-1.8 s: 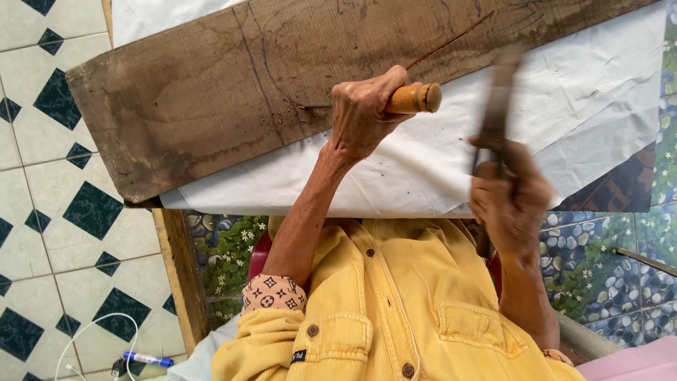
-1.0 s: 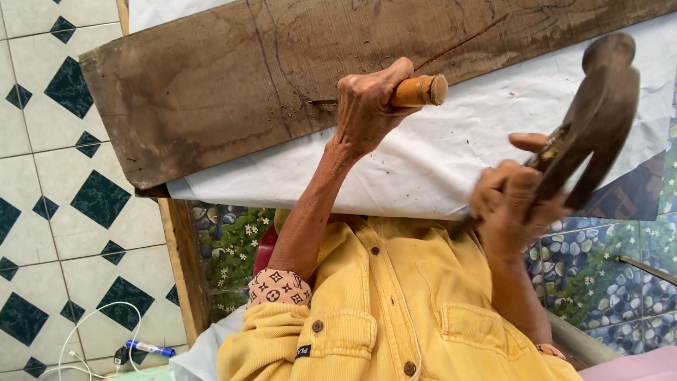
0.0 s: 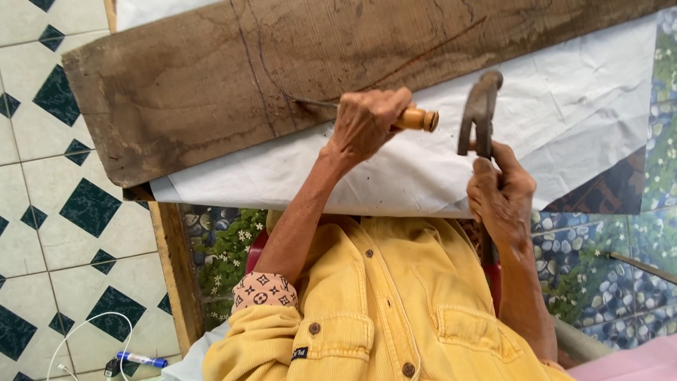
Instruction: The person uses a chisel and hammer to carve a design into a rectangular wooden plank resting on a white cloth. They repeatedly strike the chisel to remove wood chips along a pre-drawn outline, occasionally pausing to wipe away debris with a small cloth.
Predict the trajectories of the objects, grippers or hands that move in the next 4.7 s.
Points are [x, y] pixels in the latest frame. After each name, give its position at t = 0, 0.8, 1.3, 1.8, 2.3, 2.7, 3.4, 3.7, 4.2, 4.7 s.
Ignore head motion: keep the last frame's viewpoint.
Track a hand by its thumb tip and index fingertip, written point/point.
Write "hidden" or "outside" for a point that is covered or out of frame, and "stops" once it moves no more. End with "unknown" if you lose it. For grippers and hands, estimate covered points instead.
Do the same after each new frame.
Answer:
wooden-handled chisel: [398, 116] [382, 93] [409, 116] [398, 94] [397, 89] [398, 94] [395, 96] [390, 99] [239, 40] [230, 37]
claw hammer with black handle: [483, 153] [454, 147] [483, 141] [482, 143] [474, 136] [493, 145] [499, 148] [466, 135] [497, 127] [496, 130]
left hand: [408, 119]/[394, 113] [401, 82]/[383, 94] [434, 111]/[415, 107] [423, 74]/[405, 87] [419, 73]/[401, 82] [420, 77]/[402, 88] [416, 81]/[394, 93] [412, 88]/[383, 102] [261, 38]/[247, 26] [260, 33]/[229, 4]
right hand: [481, 159]/[468, 149] [454, 154]/[440, 142] [483, 144]/[460, 136] [476, 143]/[460, 143] [468, 142]/[449, 134] [482, 153]/[463, 145] [481, 156]/[465, 148] [463, 146]/[456, 137] [484, 136]/[489, 109] [479, 138]/[487, 111]

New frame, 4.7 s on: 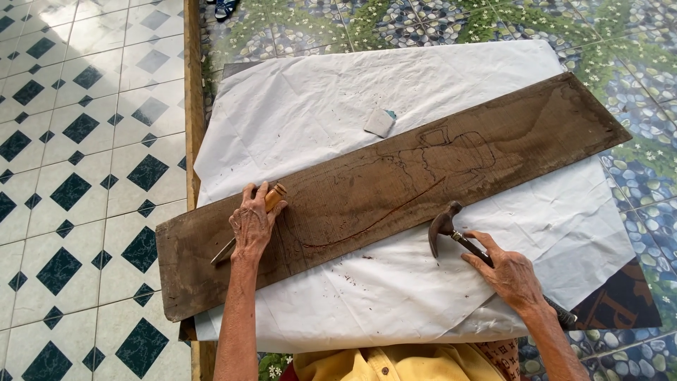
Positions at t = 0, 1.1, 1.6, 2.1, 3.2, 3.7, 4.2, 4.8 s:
wooden-handled chisel: [267, 205] [316, 291] [316, 289] [397, 248] [394, 240] [387, 237] [382, 229] [388, 234]
claw hammer with black handle: [478, 252] [497, 244] [497, 245] [495, 244] [494, 243] [494, 242] [520, 246] [469, 254]
left hand: [287, 201]/[267, 185] [293, 283]/[320, 254] [307, 275]/[321, 255] [416, 246]/[403, 235] [422, 245]/[406, 228] [416, 243]/[398, 223] [397, 226]/[384, 224] [402, 231]/[387, 227]
right hand: [466, 260]/[467, 237] [480, 244]/[484, 223] [479, 245]/[484, 225] [478, 244]/[482, 223] [478, 244]/[483, 223] [479, 243]/[484, 224] [510, 243]/[507, 231] [459, 265]/[453, 253]

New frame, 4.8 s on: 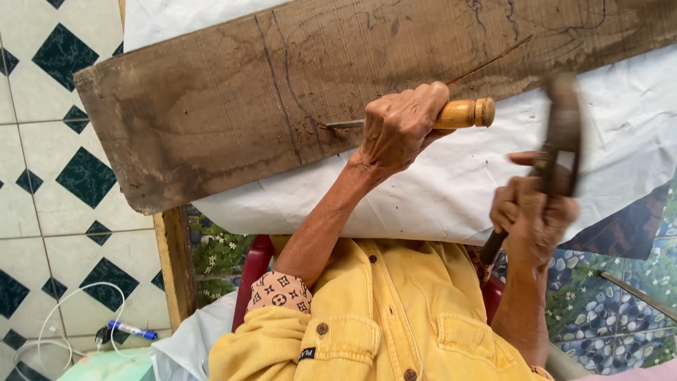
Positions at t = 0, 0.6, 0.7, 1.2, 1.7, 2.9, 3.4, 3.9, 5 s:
wooden-handled chisel: [438, 116] [424, 116] [424, 117] [420, 119] [437, 130] [426, 125] [420, 126] [410, 137] [430, 98]
claw hammer with black handle: [544, 169] [499, 173] [547, 175] [490, 182] [524, 191] [499, 177] [545, 181] [487, 185] [546, 183]
left hand: [463, 117]/[438, 104] [455, 123]/[422, 109] [455, 124]/[423, 108] [454, 127]/[419, 113] [471, 117]/[440, 123] [456, 118]/[428, 119] [452, 110]/[421, 118] [448, 148]/[416, 132] [458, 100]/[425, 93]
right hand: [526, 181]/[514, 160] [500, 180]/[478, 163] [534, 191]/[511, 170] [486, 190]/[474, 172] [521, 194]/[498, 183] [494, 183]/[476, 174] [529, 199]/[506, 178] [483, 190]/[466, 182] [538, 191]/[517, 180]

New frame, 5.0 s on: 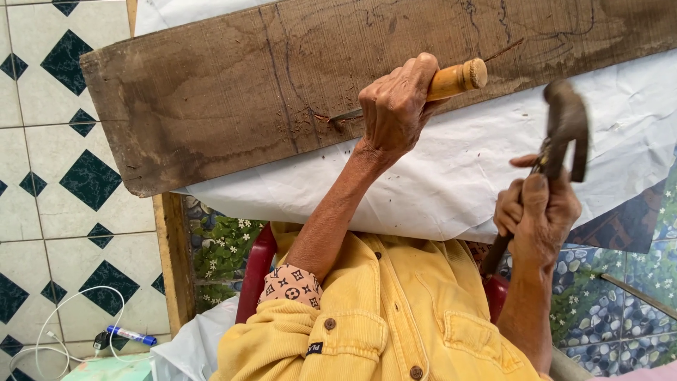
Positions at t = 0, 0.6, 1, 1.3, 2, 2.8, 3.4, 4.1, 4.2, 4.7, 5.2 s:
wooden-handled chisel: [432, 87] [429, 101] [428, 106] [420, 108] [457, 98] [464, 84] [457, 74] [443, 74] [441, 75] [438, 83] [432, 88]
claw hammer with black handle: [545, 167] [525, 154] [520, 159] [485, 158] [529, 175] [555, 121] [552, 107] [512, 115] [526, 113] [505, 123] [515, 127]
left hand: [459, 87]/[427, 83] [455, 97]/[428, 90] [456, 92]/[428, 95] [447, 111]/[420, 106] [482, 101]/[458, 93] [486, 77]/[461, 76] [479, 70]/[451, 68] [468, 77]/[438, 66] [465, 74]/[435, 68] [455, 76]/[432, 75] [451, 76]/[428, 79]
right hand: [537, 175]/[517, 166] [515, 162]/[495, 156] [502, 162]/[482, 157] [491, 165]/[468, 159] [528, 174]/[507, 171] [549, 122]/[524, 122] [548, 110]/[520, 114] [506, 118]/[484, 124] [520, 118]/[496, 124] [502, 122]/[484, 127] [504, 131]/[480, 134]

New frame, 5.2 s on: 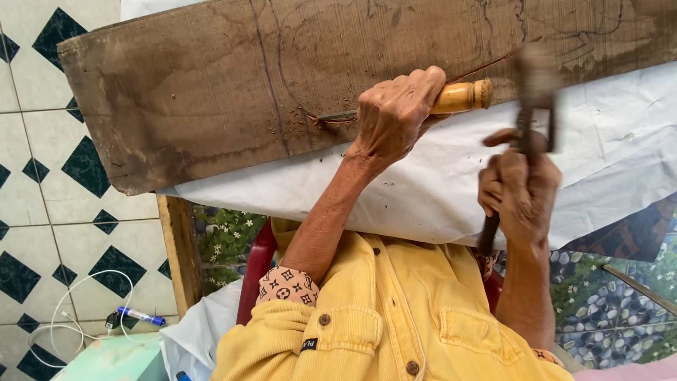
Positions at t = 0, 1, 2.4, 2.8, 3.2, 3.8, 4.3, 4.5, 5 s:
wooden-handled chisel: [436, 101] [492, 83] [462, 62] [453, 67] [504, 69] [513, 77] [514, 70] [509, 71] [504, 62]
claw hammer with black handle: [523, 146] [571, 160] [549, 101] [529, 117] [546, 164] [542, 163] [588, 141] [576, 113] [632, 93]
left hand: [456, 89]/[432, 90] [507, 70]/[487, 72] [488, 61]/[453, 54] [480, 69]/[443, 61] [503, 48]/[498, 64] [556, 91]/[512, 74] [523, 60]/[504, 64] [526, 67]/[500, 64] [524, 58]/[498, 55]
right hand: [510, 149]/[484, 150] [563, 166]/[541, 159] [539, 105]/[513, 101] [529, 117]/[500, 122] [545, 157]/[525, 158] [542, 158]/[522, 158] [583, 142]/[561, 136] [574, 115]/[545, 120] [623, 97]/[592, 107]

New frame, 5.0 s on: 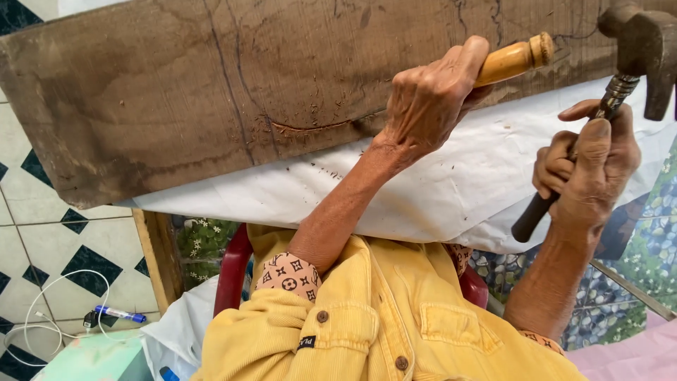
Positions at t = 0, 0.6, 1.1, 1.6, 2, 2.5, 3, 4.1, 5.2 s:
wooden-handled chisel: [478, 72] [474, 72] [471, 73] [465, 74] [455, 71] [434, 79] [345, 134] [321, 171] [337, 185]
claw hammer with black handle: [603, 114] [599, 118] [576, 118] [544, 122] [558, 114] [519, 144] [499, 150] [499, 156] [499, 158]
left hand: [499, 69]/[473, 64] [488, 71]/[466, 71] [484, 74]/[461, 72] [478, 75]/[455, 73] [472, 71]/[446, 70] [464, 78]/[440, 72] [350, 137]/[351, 122] [328, 183]/[342, 117] [343, 176]/[346, 164]
right hand: [594, 120]/[564, 125] [590, 120]/[562, 123] [573, 125]/[542, 128] [540, 121]/[516, 129] [553, 115]/[529, 123] [512, 151]/[518, 137] [491, 155]/[499, 147] stops

